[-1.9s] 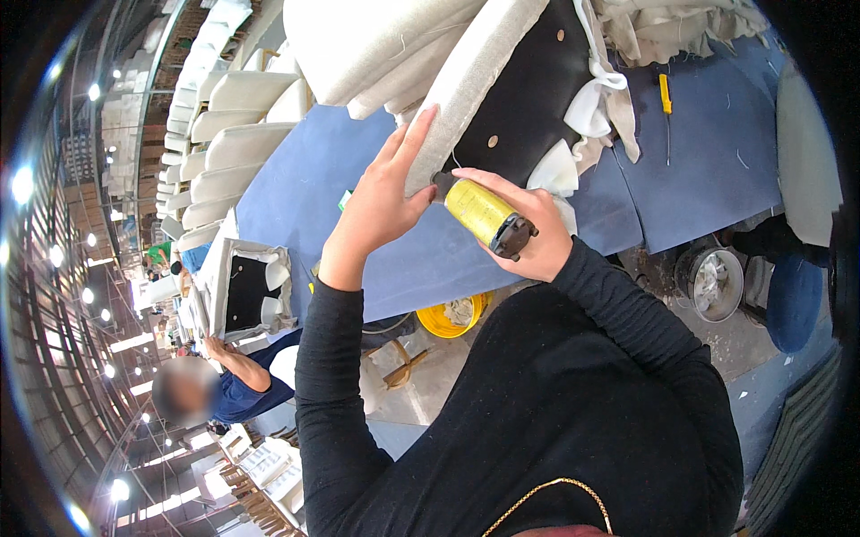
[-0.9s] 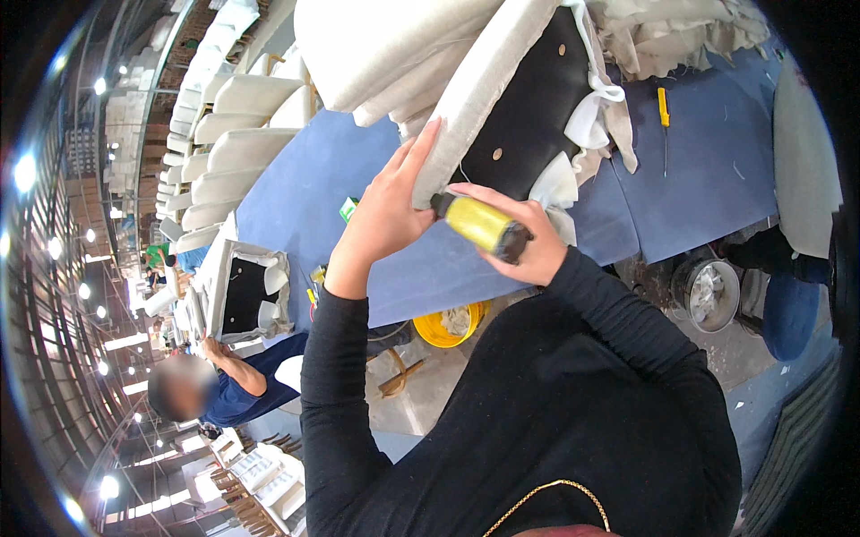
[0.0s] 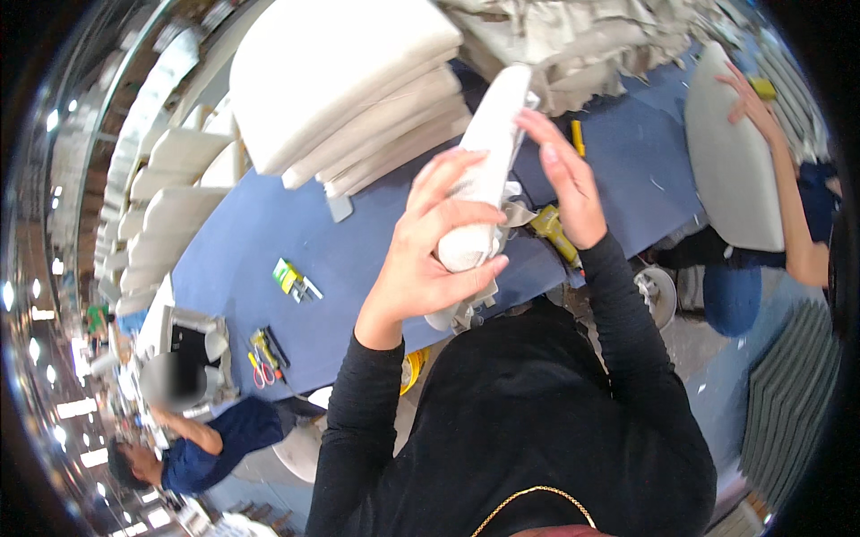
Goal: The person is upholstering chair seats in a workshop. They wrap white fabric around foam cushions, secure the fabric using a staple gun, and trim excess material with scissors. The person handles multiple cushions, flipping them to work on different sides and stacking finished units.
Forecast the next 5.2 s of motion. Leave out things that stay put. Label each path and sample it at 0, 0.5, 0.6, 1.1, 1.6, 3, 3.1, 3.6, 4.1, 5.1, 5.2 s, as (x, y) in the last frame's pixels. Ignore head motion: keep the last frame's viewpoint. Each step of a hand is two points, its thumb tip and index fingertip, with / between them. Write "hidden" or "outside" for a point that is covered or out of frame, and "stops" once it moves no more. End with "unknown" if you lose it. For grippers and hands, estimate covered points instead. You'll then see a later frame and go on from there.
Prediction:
white fabric-covered chair seat with black underside: (486, 181) (560, 251) (558, 251) (541, 233) (540, 229) (540, 223) (540, 219) (536, 213) stops
left hand: (502, 264)/(497, 211) (448, 242)/(462, 250) (446, 238)/(454, 240) (472, 258)/(453, 228) (496, 223)/(485, 200) (497, 230)/(491, 205) (500, 230)/(494, 205) (498, 237)/(490, 214) (496, 238)/(485, 215) stops
right hand: (540, 156)/(523, 126) (622, 194)/(630, 180) (619, 197)/(625, 190) (644, 227)/(629, 222) (656, 241)/(638, 247) (646, 257)/(630, 276) (632, 233)/(625, 249) (589, 121)/(576, 140) (582, 112)/(580, 127) (577, 108)/(560, 122) (580, 119)/(565, 133)

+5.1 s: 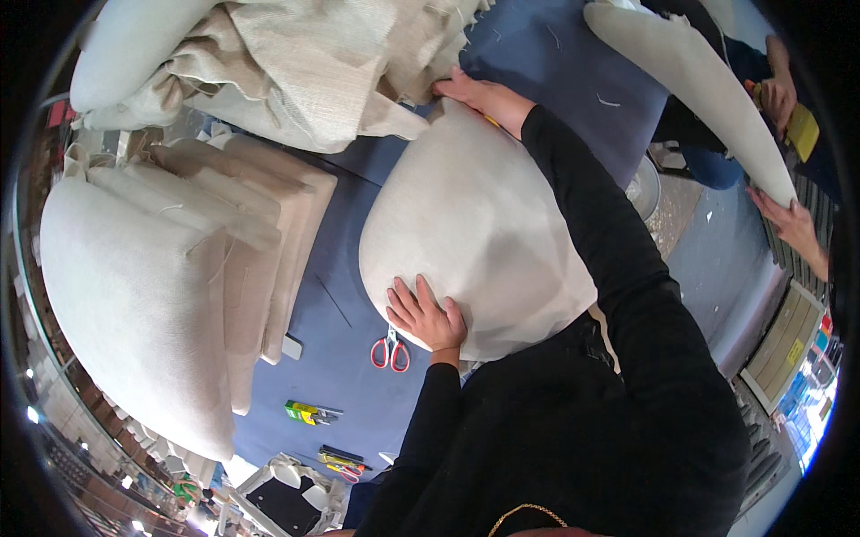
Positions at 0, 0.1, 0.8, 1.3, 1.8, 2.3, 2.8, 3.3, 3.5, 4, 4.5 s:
white fabric-covered chair seat with black underside: (470, 239) (473, 239) (489, 238) (493, 245) (484, 359) (413, 428) (405, 487) (430, 475) (434, 474) (433, 477) (423, 485)
yellow pneumatic staple gun: hidden hidden hidden hidden (590, 437) (590, 437) (512, 225) (621, 516) (578, 531) outside outside
left hand: (446, 298)/(417, 278) (446, 297)/(416, 276) (440, 287)/(411, 265) (435, 344)/(405, 327) (400, 393)/(413, 360) (460, 486)/(350, 507) (451, 472)/(341, 498) (492, 456)/(395, 495) (497, 457)/(409, 495) (488, 461)/(404, 497) (474, 470)/(391, 504)
right hand: (449, 68)/(432, 89) (461, 80)/(448, 98) (590, 180)/(567, 188) (635, 197)/(602, 205) (615, 409)/(544, 374) (429, 343)/(389, 282) (525, 232)/(525, 195) (614, 458)/(627, 444) (600, 479)/(593, 480) (595, 485)/(585, 479) (618, 380)/(617, 355)

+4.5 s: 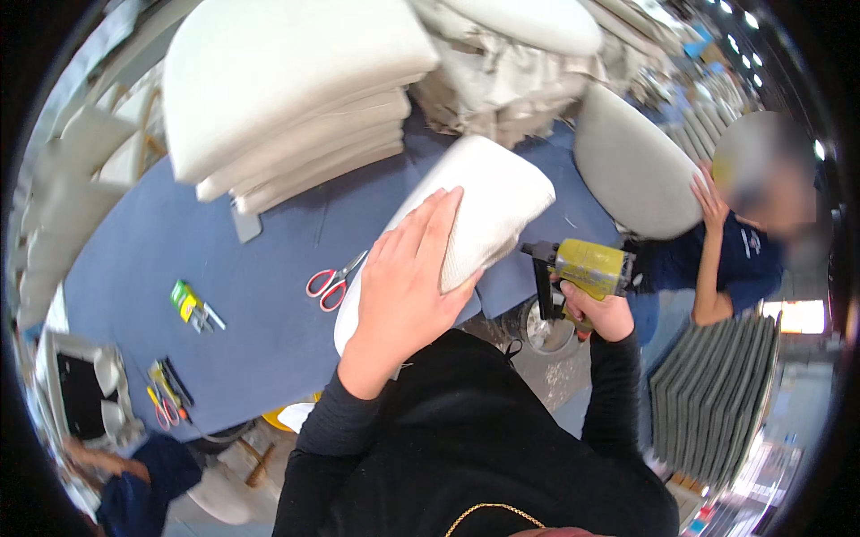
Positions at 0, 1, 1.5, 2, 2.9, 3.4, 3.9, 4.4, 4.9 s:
white fabric-covered chair seat with black underside: (443, 235) (318, 312) (269, 363) (284, 369) (266, 367) (262, 358) (255, 371) (261, 368) (264, 327)
yellow pneumatic staple gun: (586, 268) (485, 501) (485, 501) (485, 501) (525, 269) (413, 317) (277, 446) (401, 334) (493, 254)
left hand: (466, 272)/(455, 188) (248, 394)/(219, 381) (142, 339)/(147, 285) (232, 342)/(162, 281) (294, 354)/(194, 281) (306, 343)/(198, 267) (285, 354)/(188, 284) (292, 356)/(175, 309) (232, 398)/(185, 386)
right hand: (561, 286)/(559, 274) (483, 260)/(452, 203) (315, 384)/(273, 320) (492, 249)/(500, 227) (525, 268)/(534, 260) (442, 268)/(435, 217) (357, 386)/(313, 341) (456, 291)/(440, 252) (483, 264)/(503, 239)

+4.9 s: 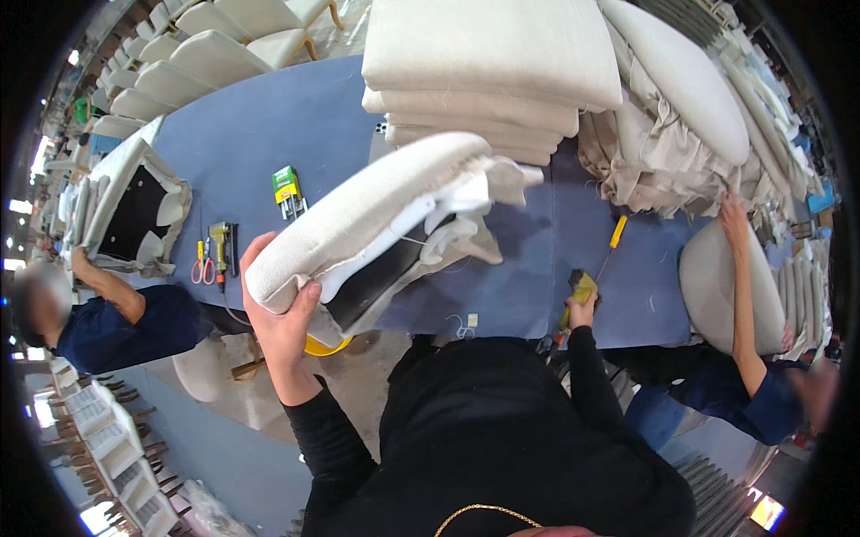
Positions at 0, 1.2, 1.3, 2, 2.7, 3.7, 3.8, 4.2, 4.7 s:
white fabric-covered chair seat with black underside: (383, 235) (376, 325) (373, 319) (349, 304) (393, 288) (536, 324) (542, 325) stops
thin metal upholstery needle tool: hidden hidden hidden hidden (554, 292) (672, 392) (650, 394) (672, 384) (661, 397)
left hand: (315, 280)/(268, 247) (310, 434)/(255, 384) (304, 427)/(250, 375) (240, 358)/(210, 344) (316, 374)/(289, 287) (590, 388)/(614, 353) (591, 386)/(614, 352) (593, 383)/(616, 349) (593, 391)/(616, 360)
right hand: (565, 297)/(591, 285) (483, 227)/(485, 217) (489, 231)/(490, 221) (487, 234)/(494, 227) (562, 246)/(549, 241) (662, 396)/(643, 397) (641, 395)/(636, 391) (669, 405)/(682, 372) (646, 398)/(652, 373)

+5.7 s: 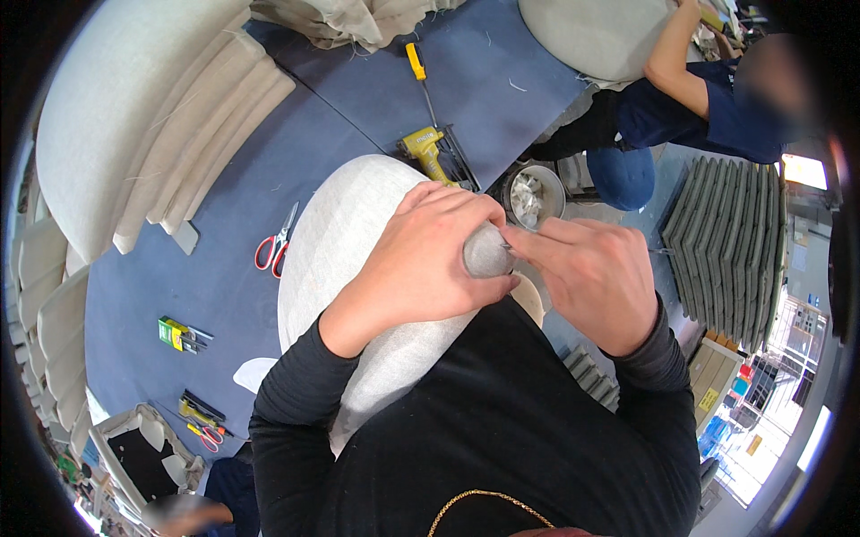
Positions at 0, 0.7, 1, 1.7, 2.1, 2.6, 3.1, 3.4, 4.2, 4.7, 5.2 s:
white fabric-covered chair seat with black underside: (376, 285) (378, 287) (369, 290) (343, 309) (322, 287) (296, 202) (413, 228) (459, 209) (481, 208) (470, 205) (464, 209)
thin metal upholstery needle tool: (580, 247) (560, 252) (547, 254) hidden hidden hidden hidden (628, 219) (640, 236) (617, 221) (620, 221)
left hand: (500, 278)/(498, 226) (502, 278)/(501, 226) (496, 278)/(495, 226) (279, 343)/(265, 325) (294, 366)/(272, 354) (315, 312)/(262, 283) (463, 241)/(490, 175) (543, 229)/(569, 182) (554, 227)/(576, 181) (563, 217)/(581, 179) (552, 217)/(566, 175)
right hand: (544, 260)/(519, 237) (521, 250)/(516, 241) (507, 249)/(502, 235) (387, 164)/(389, 191) (365, 129)/(352, 156) (351, 99)/(320, 95) (507, 105)/(472, 100) (596, 203)/(590, 184) (594, 221)/(601, 201) (592, 208)/(598, 192) (594, 185)/(593, 176)

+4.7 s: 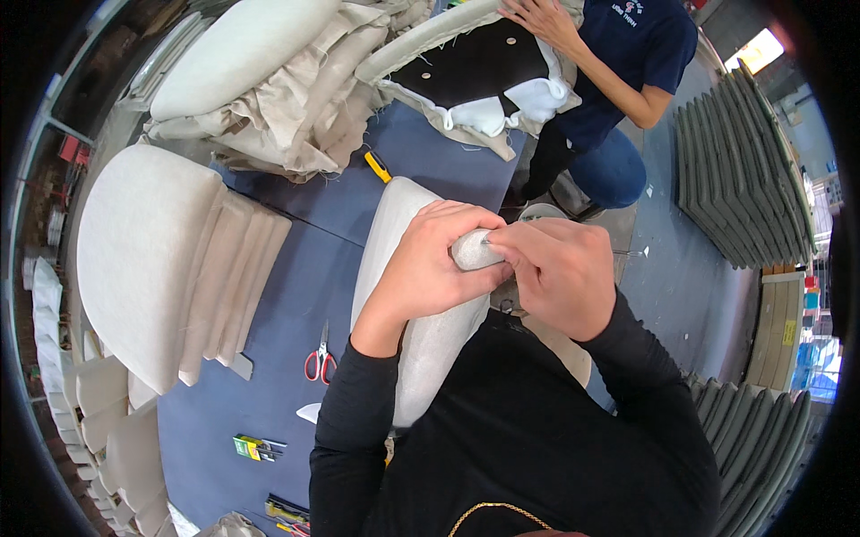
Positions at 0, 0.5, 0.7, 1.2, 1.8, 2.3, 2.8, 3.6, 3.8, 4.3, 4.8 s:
white fabric-covered chair seat with black underside: (417, 295) (409, 302) (371, 313) (267, 341) (289, 304) (276, 279) (283, 281) (312, 337) (312, 348) (313, 343) (329, 346)
thin metal upholstery needle tool: (537, 255) (533, 257) (524, 217) (455, 222) (422, 197) hidden hidden hidden hidden hidden hidden
yellow-handled screwdriver: (383, 173) (383, 173) (383, 173) (383, 173) (383, 173) (371, 165) (403, 191) (321, 159) (401, 150) (366, 186) (338, 216)
left hand: (498, 271)/(499, 233) (480, 279)/(477, 241) (423, 292)/(419, 248) (239, 334)/(215, 318) (235, 414)/(210, 376) (304, 380)/(280, 328) (295, 281)/(240, 252) (353, 311)/(289, 261) (349, 365)/(283, 310) (375, 365)/(314, 307) (345, 429)/(292, 378)
right hand: (515, 254)/(506, 242) (499, 238)/(490, 234) (494, 210)/(492, 205) (441, 220)/(442, 221) (412, 191)/(400, 178) (385, 170)/(373, 163) (413, 174)/(414, 168) (351, 135)/(343, 134) (399, 134)/(397, 140) (406, 220)/(413, 209) (391, 199)/(401, 178)

